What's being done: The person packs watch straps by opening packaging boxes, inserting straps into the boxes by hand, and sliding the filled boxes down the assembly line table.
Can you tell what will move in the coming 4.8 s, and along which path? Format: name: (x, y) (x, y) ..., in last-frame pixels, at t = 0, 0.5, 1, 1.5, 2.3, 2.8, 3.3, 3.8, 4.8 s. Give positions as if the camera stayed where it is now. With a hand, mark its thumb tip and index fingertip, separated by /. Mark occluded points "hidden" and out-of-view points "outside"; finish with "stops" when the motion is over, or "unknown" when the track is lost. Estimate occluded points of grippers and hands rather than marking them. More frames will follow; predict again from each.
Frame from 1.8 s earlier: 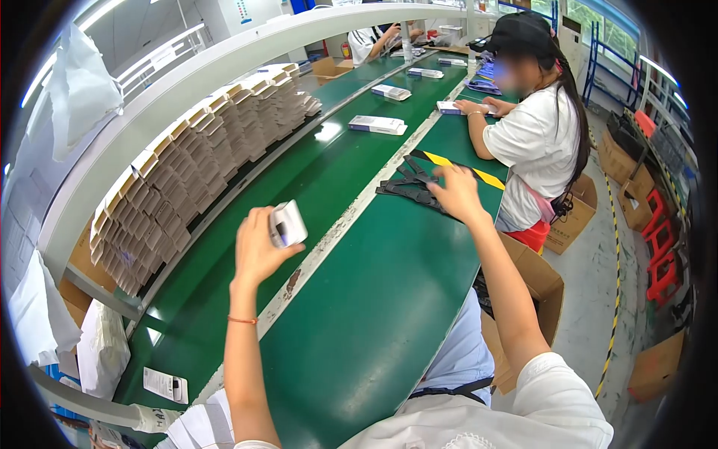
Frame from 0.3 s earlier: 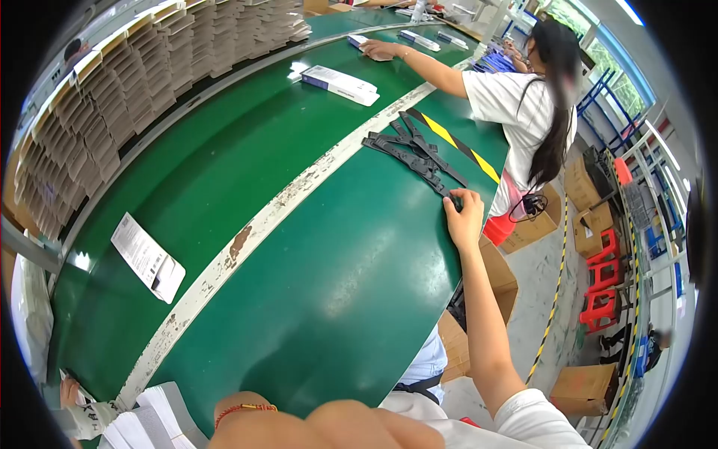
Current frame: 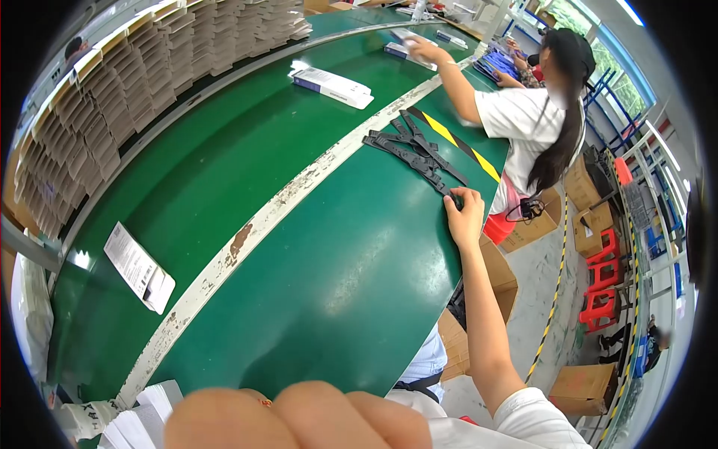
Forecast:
white and purple packaging box: (331, 86) (331, 86) (331, 86) (331, 86) (338, 101) (435, 255) (477, 335) (511, 376) (597, 403)
black watch strap: (442, 189) (442, 188) (441, 187) (445, 189) (476, 176) (515, 169) (515, 270) (348, 218) (417, 241)
left hand: (76, 298)/(77, 307) (47, 329)/(48, 328) unknown
right hand: (447, 199)/(454, 193) (447, 199)/(455, 192) (448, 200)/(455, 193) (449, 198)/(456, 190) (478, 187)/(484, 182) (572, 163)/(590, 173) (557, 206)/(571, 216) (470, 158)/(458, 126) (437, 198)/(437, 185)

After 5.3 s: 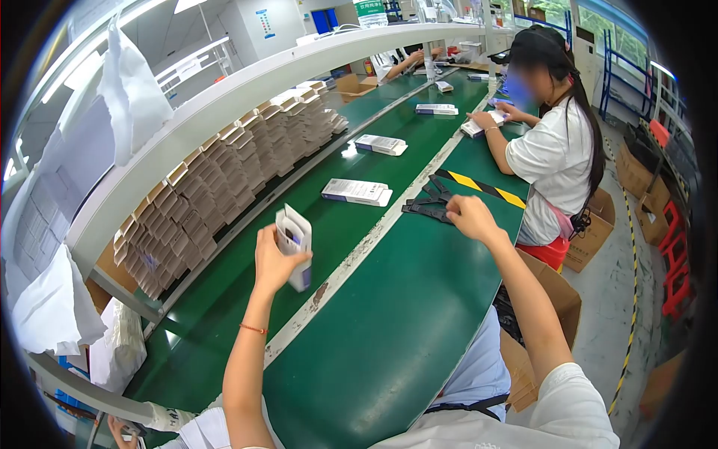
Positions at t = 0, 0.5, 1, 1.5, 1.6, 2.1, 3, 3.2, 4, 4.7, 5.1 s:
white and purple packaging box: (295, 247) (205, 336) (205, 336) (205, 336) (205, 336) (205, 336) (205, 336) (205, 336) (205, 336) hidden hidden
white and purple packaging box: (357, 192) (357, 192) (359, 190) (408, 227) (408, 240) (353, 253) (193, 352) stops
black watch strap: hidden (450, 216) (455, 210) (428, 179) (406, 191) (348, 239) hidden hidden hidden hidden hidden
black watch strap: hidden hidden hidden hidden hidden hidden (462, 202) (471, 205) (468, 230) stops
left hand: (302, 252)/(280, 227) (301, 262)/(301, 233) (354, 218)/(356, 197) (394, 252)/(373, 226) (398, 261)/(378, 233) (355, 269)/(342, 230) (401, 290)/(395, 248) (393, 290)/(387, 250) (391, 292)/(385, 253) (389, 290)/(382, 250) (386, 289)/(380, 250)
right hand: (449, 215)/(451, 209) (460, 221)/(463, 211) (483, 203)/(483, 198) (451, 167)/(442, 140) (421, 182)/(410, 156) (427, 190)/(427, 174) (475, 216)/(480, 208) (480, 212)/(485, 208) (488, 207)/(496, 206) (483, 208)/(488, 207) (483, 211)/(490, 203)

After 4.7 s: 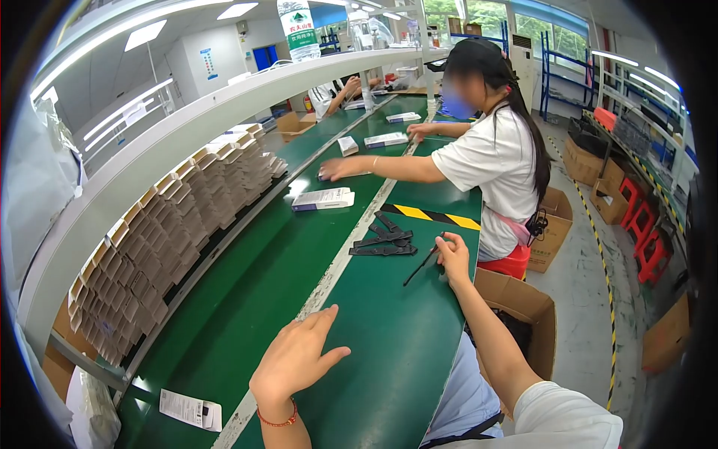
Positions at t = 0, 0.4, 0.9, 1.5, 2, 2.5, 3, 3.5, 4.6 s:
white and purple packaging box: hidden hidden (317, 190) (317, 190) (317, 190) (317, 190) (317, 190) (317, 190) (294, 239)
black watch strap: (423, 263) (425, 265) (425, 267) (423, 269) (423, 269) (425, 269) (425, 268) (424, 270) (384, 251)
left hand: (346, 351)/(332, 308) (343, 351)/(329, 309) (345, 351)/(330, 308) (345, 350)/(331, 310) (344, 349)/(330, 310) outside outside (205, 325)/(241, 341) (298, 260)/(281, 237)
right hand: (436, 239)/(441, 237) (437, 241)/(442, 232) (439, 242)/(441, 234) (438, 242)/(440, 236) (437, 242)/(440, 235) (438, 241)/(440, 234) (437, 241)/(440, 233) (437, 241)/(440, 234) (426, 231)/(420, 225)

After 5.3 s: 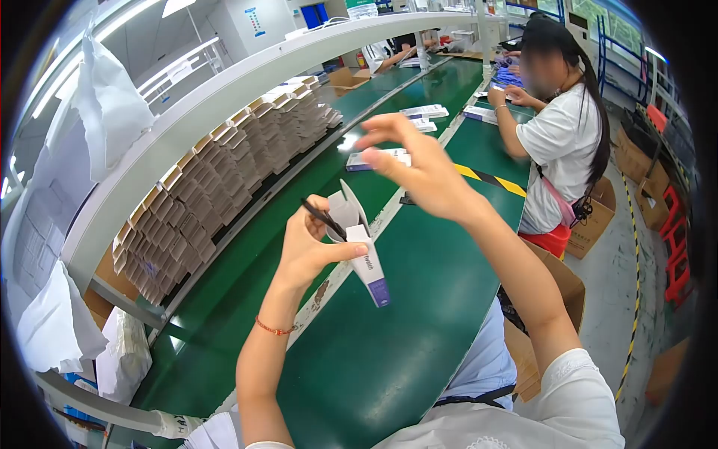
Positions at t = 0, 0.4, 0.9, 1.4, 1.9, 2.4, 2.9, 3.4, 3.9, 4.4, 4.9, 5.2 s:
white and purple packaging box: (361, 247) (333, 249) (334, 242) (360, 244) (281, 287) (188, 360) stops
white and purple packaging box: (372, 159) (372, 159) (372, 159) (372, 159) (372, 159) (330, 205) (352, 205) (358, 250) (358, 251) (363, 242) (263, 282) (263, 282)
white and purple packaging box: (417, 126) (417, 126) (417, 126) (417, 126) (417, 126) (417, 126) (417, 126) (417, 126) (417, 126) (417, 126) (417, 126) (320, 211)
black watch strap: (324, 219) (286, 221) (284, 229) (341, 278) hidden hidden hidden hidden hidden hidden hidden hidden
black watch strap: hidden hidden hidden hidden hidden (429, 202) (402, 162) (353, 174) (347, 174) (346, 222) hidden hidden
left hand: (364, 250)/(338, 215) (321, 236)/(305, 217) (324, 253)/(301, 228) (358, 292)/(334, 255) (272, 301)/(270, 270) (335, 237)/(340, 200) (368, 216)/(335, 203) (379, 240)/(338, 228) (372, 247)/(339, 231) (381, 243)/(345, 223) (289, 272)/(293, 242) (325, 236)/(328, 206)
right hand: (371, 156)/(372, 128) (426, 180)/(426, 171) (441, 205)/(443, 198) (387, 271)/(371, 248) (463, 214)/(461, 202) (453, 208)/(452, 202) (429, 124)/(427, 116) (360, 126)/(362, 117) (344, 121)/(348, 112) (351, 145)/(362, 134) (454, 192)/(453, 185) (454, 190)/(454, 182)

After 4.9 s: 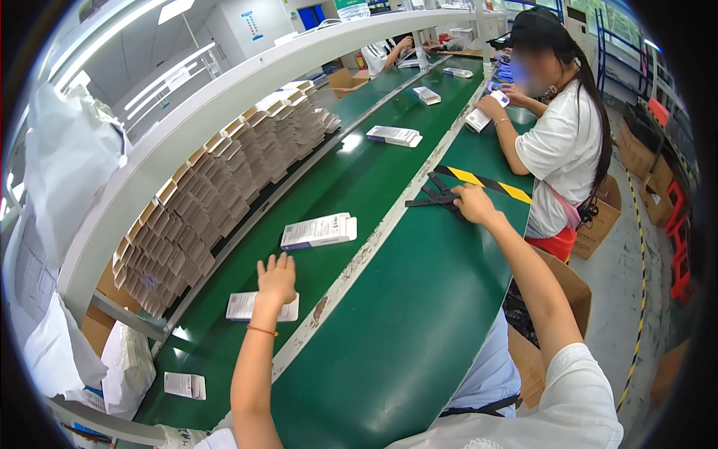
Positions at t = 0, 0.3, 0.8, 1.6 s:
white and purple packaging box: (319, 231) (312, 235) (357, 248) (361, 318)
black watch strap: (432, 202) (434, 198) (406, 185) (373, 244)
left hand: (287, 288)/(290, 257) (323, 248)/(326, 218) (370, 256)/(346, 229) (383, 323)/(367, 277)
right hand: (457, 201)/(455, 193) (456, 199)/(456, 190) (428, 154)/(426, 132) (393, 198)/(386, 162)

